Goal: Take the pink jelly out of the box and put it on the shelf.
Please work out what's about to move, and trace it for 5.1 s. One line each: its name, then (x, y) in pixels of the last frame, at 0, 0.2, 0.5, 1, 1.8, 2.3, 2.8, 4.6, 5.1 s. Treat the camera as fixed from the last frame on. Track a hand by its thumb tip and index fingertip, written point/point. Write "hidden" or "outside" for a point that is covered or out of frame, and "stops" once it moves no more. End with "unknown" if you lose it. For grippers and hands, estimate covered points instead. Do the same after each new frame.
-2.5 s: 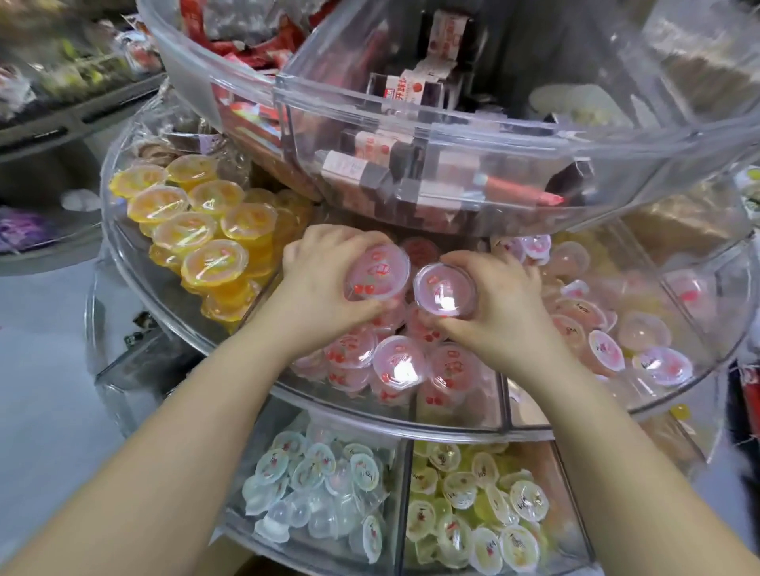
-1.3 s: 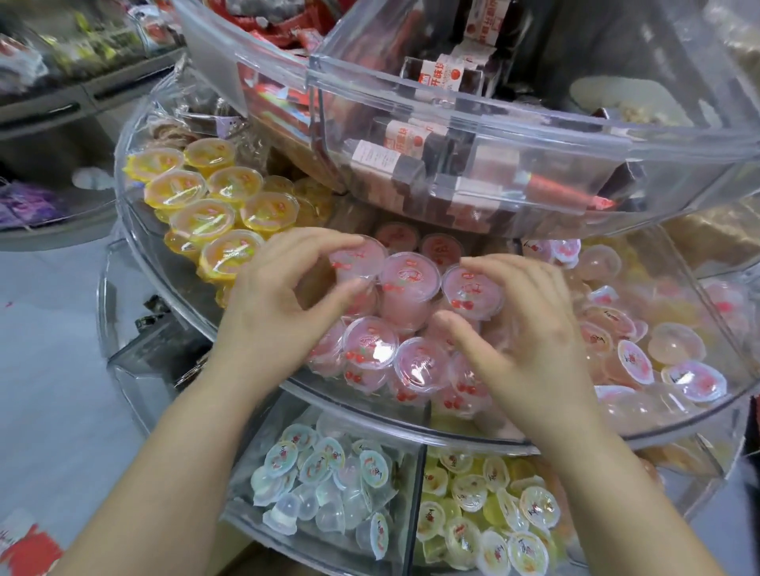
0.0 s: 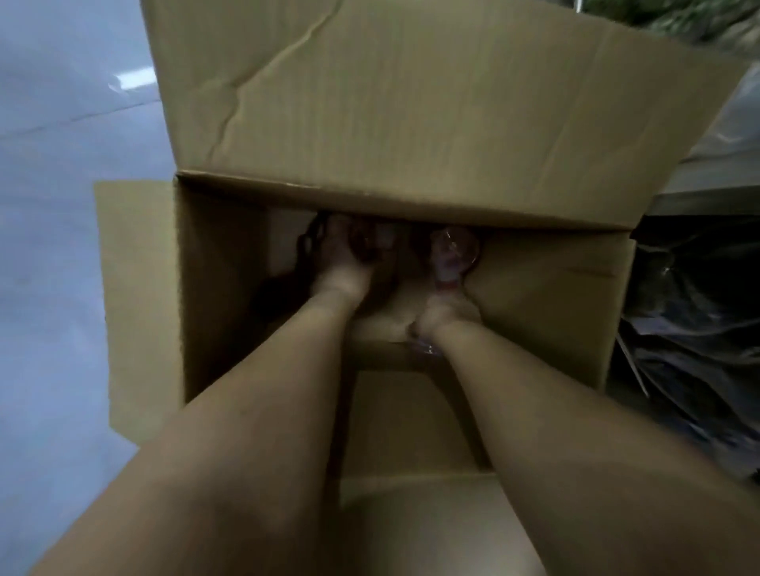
pink jelly cup: (366, 242) (364, 266) (323, 300) hidden hidden hidden hidden hidden hidden
pink jelly cup: (424, 341) (419, 322) (391, 312) hidden hidden hidden hidden hidden hidden
left hand: (390, 246)/(356, 223) (379, 280)/(347, 245) (355, 320)/(325, 260) unknown
right hand: (413, 319)/(430, 303) (408, 332)/(437, 309) (383, 314)/(392, 301) unknown

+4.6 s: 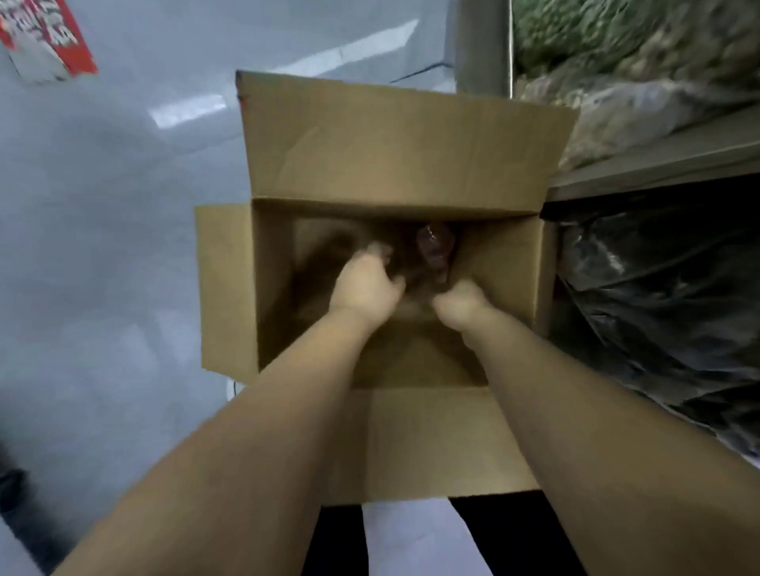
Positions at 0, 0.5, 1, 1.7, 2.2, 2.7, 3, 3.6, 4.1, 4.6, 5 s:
left hand: (403, 274)/(391, 250) (434, 246)/(410, 244) (458, 253)/(432, 239) unknown
right hand: (432, 300)/(444, 293) (416, 288)/(425, 284) (425, 307)/(435, 298) unknown

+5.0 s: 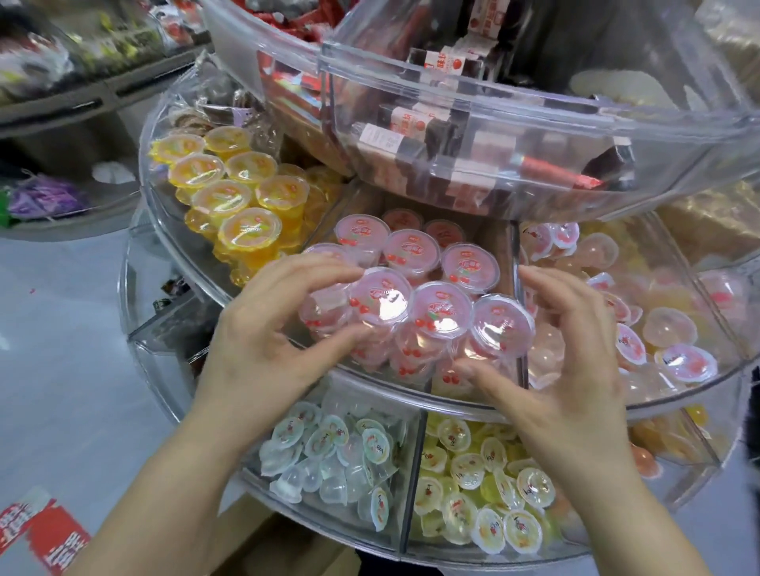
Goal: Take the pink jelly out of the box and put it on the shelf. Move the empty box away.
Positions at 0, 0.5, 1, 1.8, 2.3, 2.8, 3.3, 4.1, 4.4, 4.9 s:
open brown cardboard box: (279, 544) (279, 544) (278, 567) outside outside outside (118, 67) (261, 8) outside outside
left hand: (375, 325)/(364, 267) outside outside outside outside outside (69, 65)/(75, 52) (234, 5)/outside outside outside
right hand: (450, 359)/(509, 266) outside/(188, 567) (326, 534)/(331, 517) (64, 507)/(53, 487) (26, 286)/(27, 269) (30, 150)/(33, 138) (166, 80)/(173, 75) (287, 14)/(294, 14) outside outside

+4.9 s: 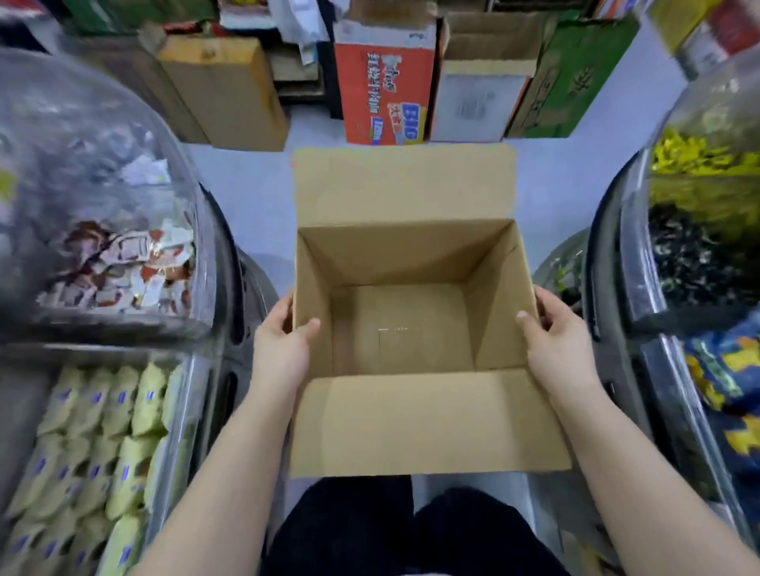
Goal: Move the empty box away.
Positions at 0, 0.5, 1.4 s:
open brown cardboard box: (412, 306) (435, 111) (406, 141)
left hand: (317, 324)/(311, 283) (372, 119)/(371, 96) (375, 146)/(379, 135)
right hand: (522, 309)/(517, 280) (505, 110)/(501, 98) (439, 140)/(434, 133)

